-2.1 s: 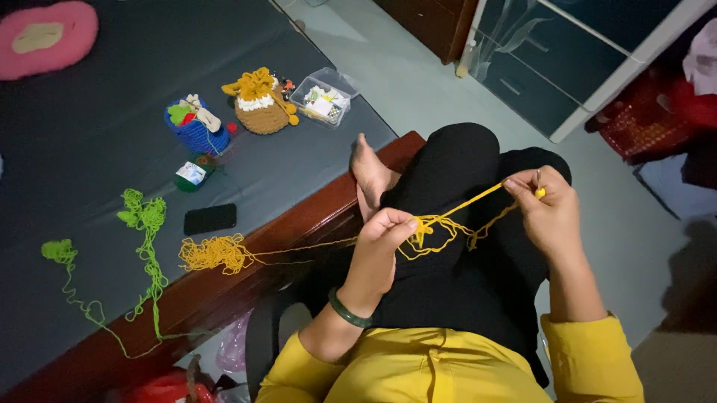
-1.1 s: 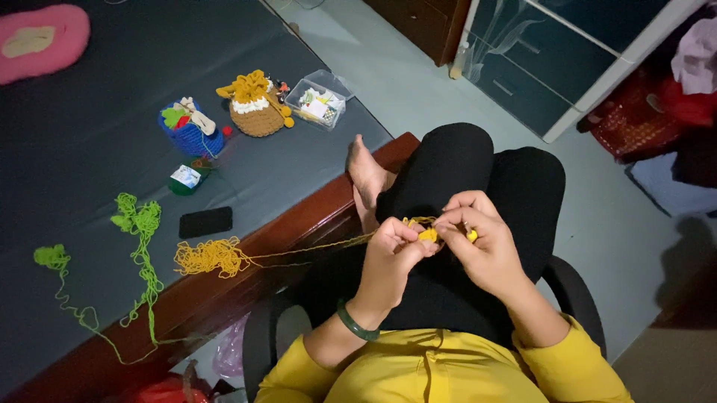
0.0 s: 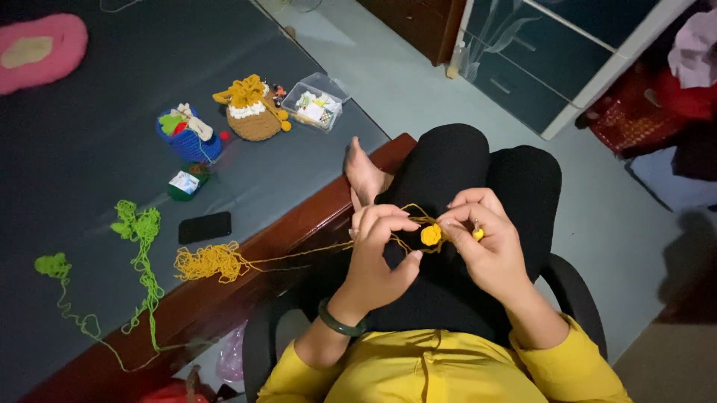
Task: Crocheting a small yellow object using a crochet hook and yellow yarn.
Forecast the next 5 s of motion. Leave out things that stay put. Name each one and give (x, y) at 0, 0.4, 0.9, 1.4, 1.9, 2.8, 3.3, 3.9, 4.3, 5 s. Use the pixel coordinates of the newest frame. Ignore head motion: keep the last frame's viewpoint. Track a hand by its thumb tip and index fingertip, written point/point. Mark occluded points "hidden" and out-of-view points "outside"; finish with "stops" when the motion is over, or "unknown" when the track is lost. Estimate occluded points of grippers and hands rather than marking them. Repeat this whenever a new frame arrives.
small yellow crochet piece with yarn: (431, 235) (428, 236) (426, 240) (434, 233) (434, 229) (435, 229) (428, 242) (428, 240) (430, 241) (435, 253)
left hand: (417, 255)/(415, 230) (411, 254)/(413, 233) (412, 259)/(416, 238) (415, 259)/(417, 238) (417, 263)/(420, 246) (423, 258)/(418, 242) (422, 242)/(416, 237) (417, 242)/(420, 241) (416, 239)/(420, 230) (427, 254)/(427, 233)
right hand: (444, 223)/(440, 222) (441, 224)/(438, 224) (437, 228)/(434, 227) (446, 222)/(443, 222) (449, 219)/(445, 220) (450, 221)/(446, 222) (437, 233)/(431, 230) (439, 238)/(427, 238) (451, 231)/(435, 240) (444, 244)/(440, 245)

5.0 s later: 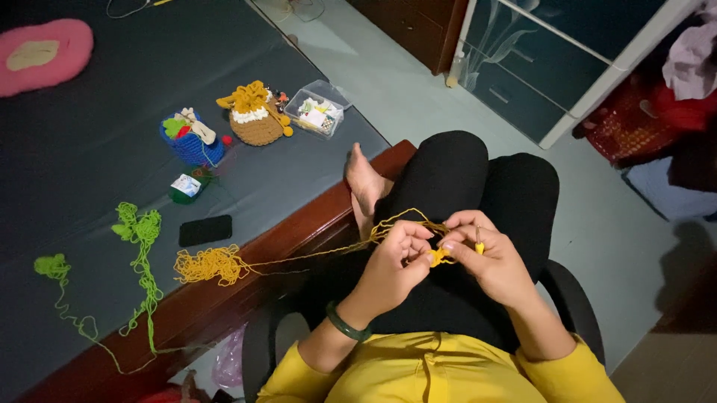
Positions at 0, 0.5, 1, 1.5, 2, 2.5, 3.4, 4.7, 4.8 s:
yellow-handled crochet hook: (479, 246) (488, 242) (495, 238) (495, 236) (498, 233) (475, 216) (443, 246) (449, 254) (449, 255)
small yellow crochet piece with yarn: (436, 256) (434, 256) (435, 256) (433, 255) (433, 257) (420, 243) (415, 240) (439, 263) (440, 266)
left hand: (428, 258)/(428, 237) (425, 258)/(426, 237) (427, 261)/(427, 237) (425, 260)/(425, 237) (426, 262)/(425, 239) (414, 249)/(421, 234) (412, 244)/(421, 230) (440, 268)/(442, 264) (440, 272)/(442, 269)
right hand: (445, 248)/(441, 249) (454, 238)/(452, 235) (463, 230)/(461, 228) (465, 227)/(464, 225) (468, 223)/(468, 220) (479, 224)/(475, 218) (449, 251)/(446, 246) (451, 252)/(444, 257) (451, 255)/(445, 262)

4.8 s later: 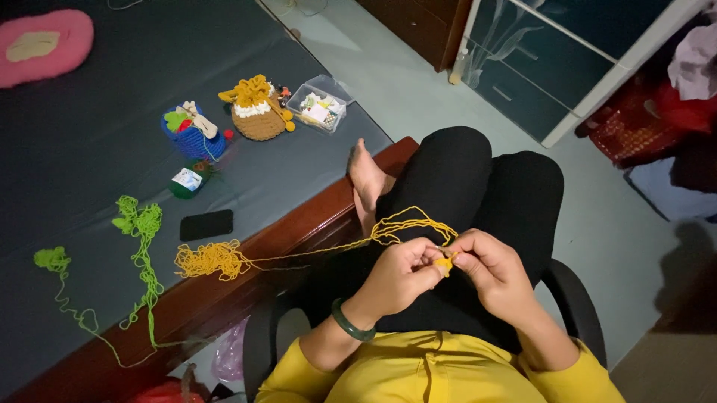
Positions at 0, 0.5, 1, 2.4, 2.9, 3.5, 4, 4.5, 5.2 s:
yellow-handled crochet hook: (453, 254) (455, 250) (471, 238) (445, 251) (444, 247) (446, 256) (453, 244) (463, 234) (454, 241)
small yellow crochet piece with yarn: (443, 264) (444, 257) (463, 252) (434, 252) (432, 255) (429, 256) (437, 246) (449, 233) (440, 238)
left hand: (443, 270)/(445, 267) (443, 260)/(440, 255) (438, 265)/(416, 268) (430, 256)/(424, 207) (431, 262)/(437, 219) (425, 260)/(420, 212) (434, 268)/(411, 194) (426, 262)/(425, 260) (417, 249)/(393, 222)
right hand: (455, 254)/(448, 261) (465, 242)/(445, 246) (467, 245)/(460, 254) (445, 255)/(433, 242) (452, 255)/(440, 246) (446, 262)/(431, 243) (457, 250)/(446, 233) (468, 242)/(461, 219) (459, 248)/(452, 225)

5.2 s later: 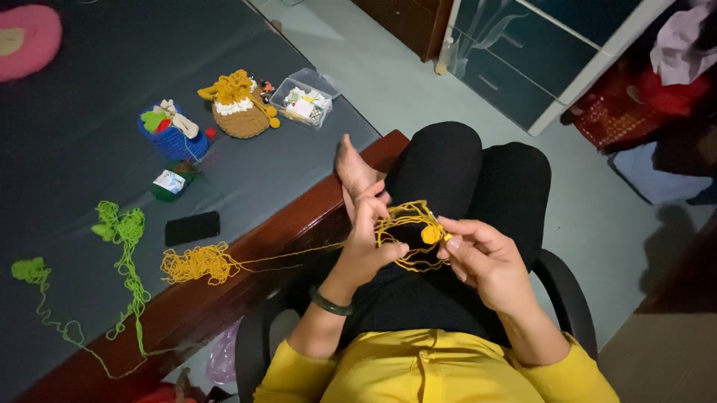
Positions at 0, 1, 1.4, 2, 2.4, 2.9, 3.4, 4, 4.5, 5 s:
yellow-handled crochet hook: (446, 236) (454, 273) (438, 254) (434, 254) (435, 249) stops
small yellow crochet piece with yarn: (431, 234) (436, 272) (420, 254) (416, 250) (415, 249) (418, 249) (418, 244) (416, 239) (419, 243) (418, 245)
left hand: (408, 246)/(383, 219) (403, 298)/(415, 285) (409, 243)/(420, 235) (416, 256)/(419, 226) (416, 253)/(417, 215) (416, 255)/(418, 216) (414, 258)/(416, 212) (411, 249)/(413, 207) (405, 244)/(412, 211) (409, 241)/(413, 210)
right hand: (451, 243)/(443, 220) (457, 270)/(435, 251) (444, 260)/(428, 239) (439, 259)/(424, 237) (441, 255)/(426, 236) stops

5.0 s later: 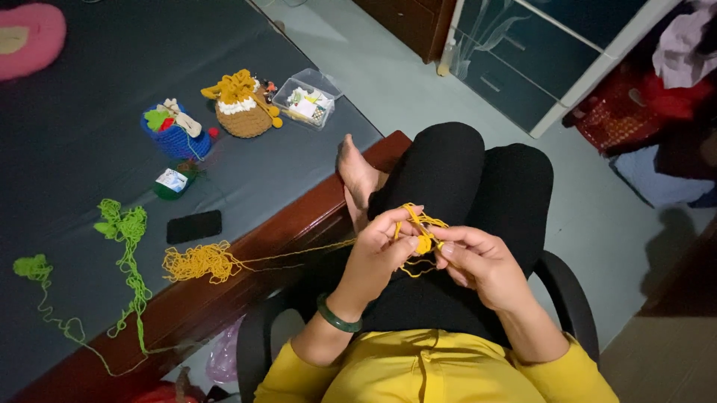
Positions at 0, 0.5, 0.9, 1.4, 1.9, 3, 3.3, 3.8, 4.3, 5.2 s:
yellow-handled crochet hook: (439, 245) (439, 245) (437, 245) (438, 246) (436, 249) (429, 248) (432, 245) (425, 237) (435, 243) (435, 243)
small yellow crochet piece with yarn: (422, 244) (421, 243) (419, 242) (420, 244) (410, 243) (411, 234) (416, 236) (406, 231) (408, 235) (420, 244)
left hand: (414, 240)/(417, 209) (427, 251)/(422, 206) (425, 250)/(420, 202) (419, 267)/(416, 201) (415, 247)/(410, 203) (409, 239)/(414, 226) (415, 242)/(406, 210) (405, 235)/(386, 195) (405, 237)/(404, 197) (417, 250)/(426, 214)

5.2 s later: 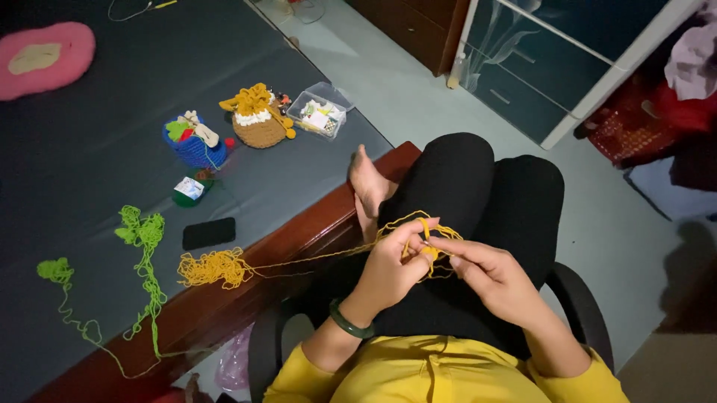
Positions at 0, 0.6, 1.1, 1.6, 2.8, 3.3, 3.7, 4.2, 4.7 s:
small yellow crochet piece with yarn: (429, 253) (434, 245) (414, 247) (422, 255) (419, 242) (425, 245) (411, 235) (423, 246) (431, 242)
left hand: (426, 258)/(435, 223) (428, 248)/(417, 201) (419, 253)/(418, 204) (423, 260)/(430, 218) (417, 246)/(422, 215) (422, 252)/(417, 214) (405, 245)/(413, 209) (421, 252)/(428, 245) (424, 247)/(436, 242)
right hand: (456, 264)/(433, 245) (447, 256)/(441, 233) (457, 259)/(448, 253) (457, 265)/(439, 240) (454, 266)/(432, 242) (441, 264)/(434, 247) (448, 255)/(423, 234) (456, 263)/(432, 240) (447, 255)/(433, 237)

